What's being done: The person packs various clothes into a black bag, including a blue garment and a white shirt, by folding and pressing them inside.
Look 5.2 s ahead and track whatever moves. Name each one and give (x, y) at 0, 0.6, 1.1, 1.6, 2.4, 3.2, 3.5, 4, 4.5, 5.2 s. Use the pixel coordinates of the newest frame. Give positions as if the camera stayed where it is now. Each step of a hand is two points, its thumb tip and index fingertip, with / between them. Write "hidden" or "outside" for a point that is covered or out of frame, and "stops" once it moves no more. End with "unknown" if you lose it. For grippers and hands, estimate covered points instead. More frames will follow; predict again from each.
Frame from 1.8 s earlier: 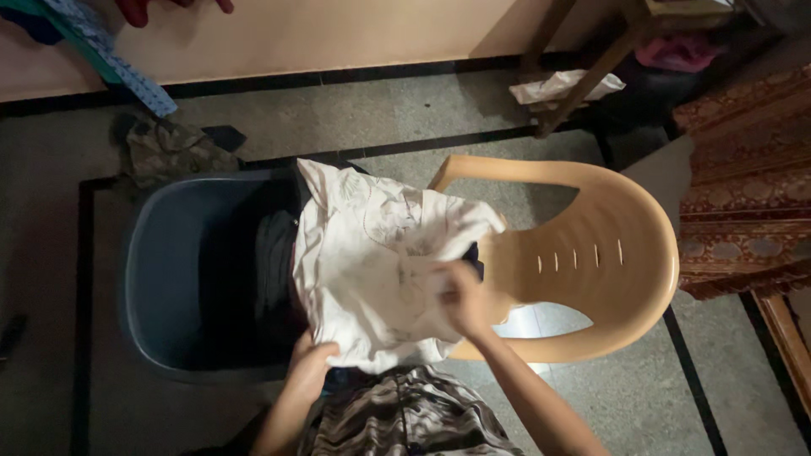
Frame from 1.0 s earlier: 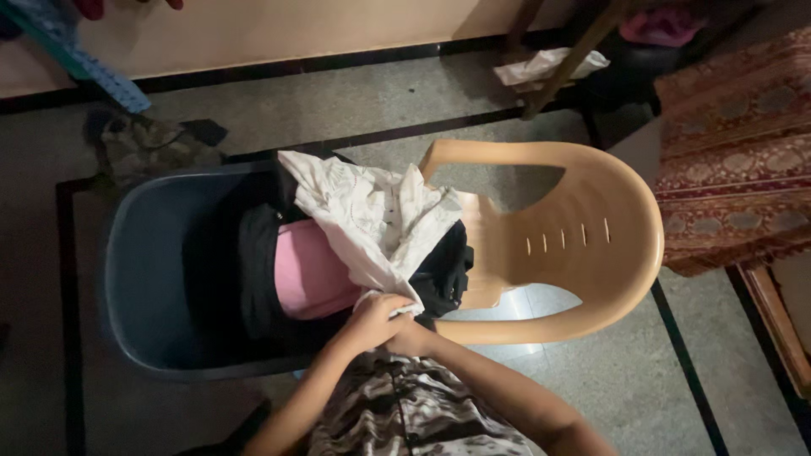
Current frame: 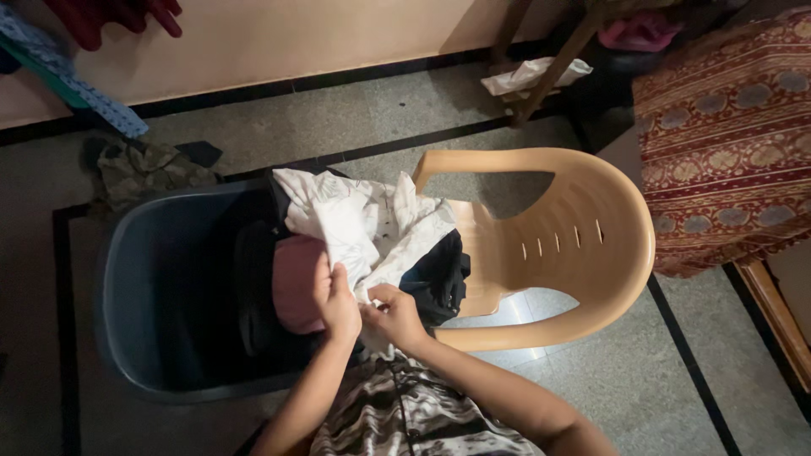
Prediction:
white shirt: (367, 234) (360, 229) (357, 224) (358, 266) (377, 252) (370, 270) (379, 256) (375, 263) (371, 347) (360, 207)
left hand: (341, 263)/(337, 247) (344, 275)/(340, 256) (331, 244)/(311, 217) (297, 310)/(295, 285) (400, 334)/(396, 318) (347, 283)/(339, 297) (386, 313)/(377, 321) (358, 327)/(360, 331) outside/(357, 454) (322, 107)/(314, 76)
right hand: (365, 307)/(368, 298) (354, 305)/(365, 293) (388, 230)/(370, 220) (403, 357)/(371, 380) (400, 357)/(393, 354) (406, 328)/(379, 319) (395, 343)/(383, 332) (394, 316)/(359, 303) (399, 286)/(383, 278) (371, 297)/(365, 285)

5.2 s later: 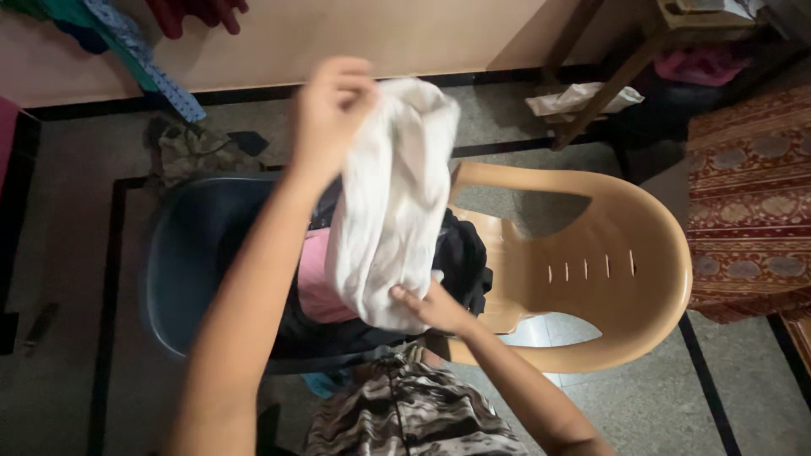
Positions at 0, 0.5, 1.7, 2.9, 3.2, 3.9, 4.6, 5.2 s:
white shirt: (393, 203) (412, 284) (375, 182) (366, 254) (370, 261) (420, 215) (421, 261) (418, 246)
left hand: (368, 103)/(362, 74) (378, 272)/(380, 272) (338, 258)/(329, 228) (358, 279)/(321, 276) (373, 291)/(346, 293) (413, 236)/(414, 243) (414, 298)/(411, 299) (412, 258)/(411, 238)
right hand: (395, 292)/(389, 280) (415, 258)/(409, 254) (409, 235)/(409, 219) (395, 254)/(413, 250) (385, 263)/(408, 269) (444, 300)/(438, 266) (444, 289)/(454, 270) (422, 236)/(431, 231)

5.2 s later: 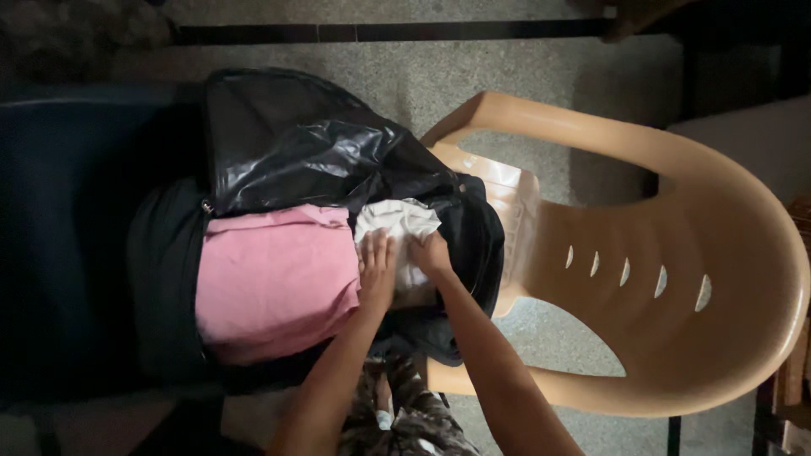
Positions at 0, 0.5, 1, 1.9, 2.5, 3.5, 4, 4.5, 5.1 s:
white shirt: (399, 247) (386, 247) (376, 255) (385, 259) (389, 242) (394, 276) stops
black bag: (323, 241) (323, 241) (323, 241) (323, 241) (323, 241) (340, 263) (336, 260) (340, 267) (330, 265)
left hand: (388, 262)/(390, 237) (379, 249)/(378, 228) (388, 263)/(391, 243) (391, 271)/(396, 263) (383, 260)/(383, 234) (425, 368)/(418, 370) (420, 354)/(422, 349) (421, 369)/(431, 365) (520, 354)/(489, 341)
right hand: (406, 234)/(419, 225) (389, 274)/(391, 230) (391, 257)/(383, 226) (392, 275)/(375, 248) (396, 258)/(400, 227) (443, 265)/(446, 248) (485, 223)/(500, 214) (489, 228)/(501, 214) (452, 234)/(460, 206)

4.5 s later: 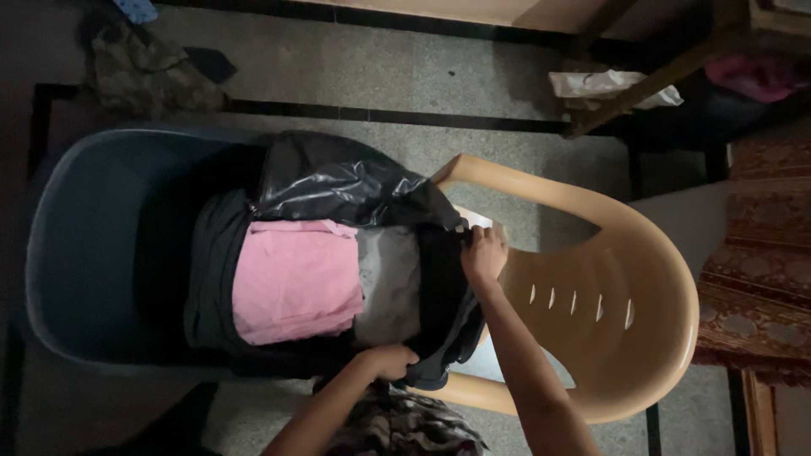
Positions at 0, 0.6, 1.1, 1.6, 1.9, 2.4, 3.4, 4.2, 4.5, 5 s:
black bag: (340, 263) (330, 263) (330, 264) (329, 274) (323, 273) (314, 324) stops
left hand: (402, 370)/(412, 368) (489, 352)/(464, 345) (487, 355)/(468, 322) (445, 334)/(446, 323) (345, 353)/(344, 343) (319, 406)/(318, 392) outside outside outside outside
right hand: (464, 242)/(473, 231) (434, 247)/(441, 225) (455, 216)/(447, 207) (414, 260)/(411, 257) (387, 314)/(387, 306) (328, 344)/(329, 335) outside outside outside outside

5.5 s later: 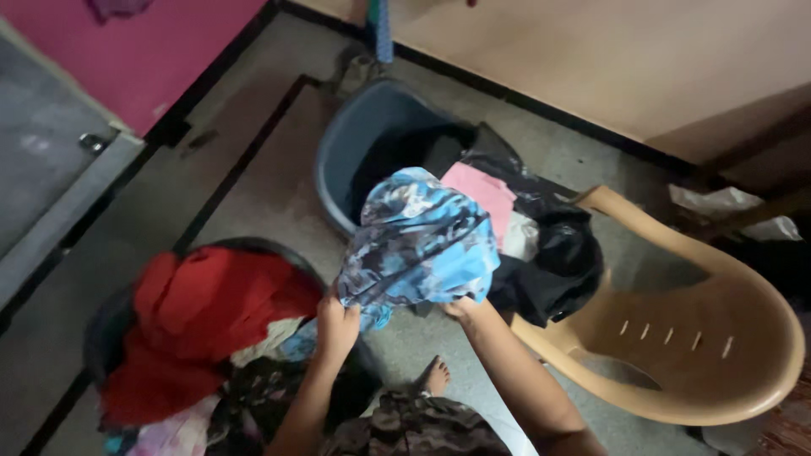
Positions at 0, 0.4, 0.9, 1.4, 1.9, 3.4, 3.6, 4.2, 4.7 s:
blue patterned garment: (416, 247) (481, 243) (505, 207) (514, 219) (502, 218) (507, 203) (490, 204) (475, 217) (479, 213)
left hand: (354, 298)/(347, 278) (461, 251)/(442, 227) (501, 161)/(500, 148) (512, 193)/(510, 148) (517, 159)/(516, 157) (470, 122)/(481, 107) (428, 117)/(434, 112) (399, 141)/(401, 131) (411, 131)/(416, 126)
right hand: (419, 271)/(417, 254) (521, 262)/(521, 244) (587, 211)/(583, 203) (575, 164)/(574, 156) (561, 158)/(586, 138) (653, 183)/(660, 173) (638, 225)/(637, 214) (595, 250)/(586, 243) (609, 252)/(601, 241)

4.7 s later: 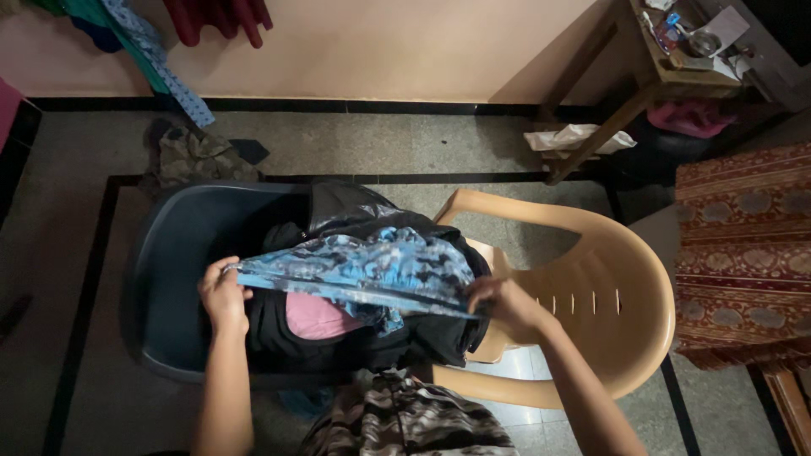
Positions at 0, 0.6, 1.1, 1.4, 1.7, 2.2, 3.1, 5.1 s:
blue patterned garment: (367, 275) (365, 278) (368, 279) (380, 279) (362, 289) (369, 308) (377, 299) (407, 157)
left hand: (233, 268)/(237, 259) (221, 281)/(225, 276) (241, 273)/(227, 273) (240, 269)/(229, 265) (244, 262)/(233, 254) (337, 268)/(342, 249) (367, 310)/(359, 270) unknown
right hand: (487, 312)/(475, 307) (478, 306)/(484, 299) (479, 300)/(473, 289) (482, 328)/(479, 319) (458, 343)/(453, 332) (403, 334)/(388, 323) (385, 308)/(381, 293) (412, 268)/(419, 265)

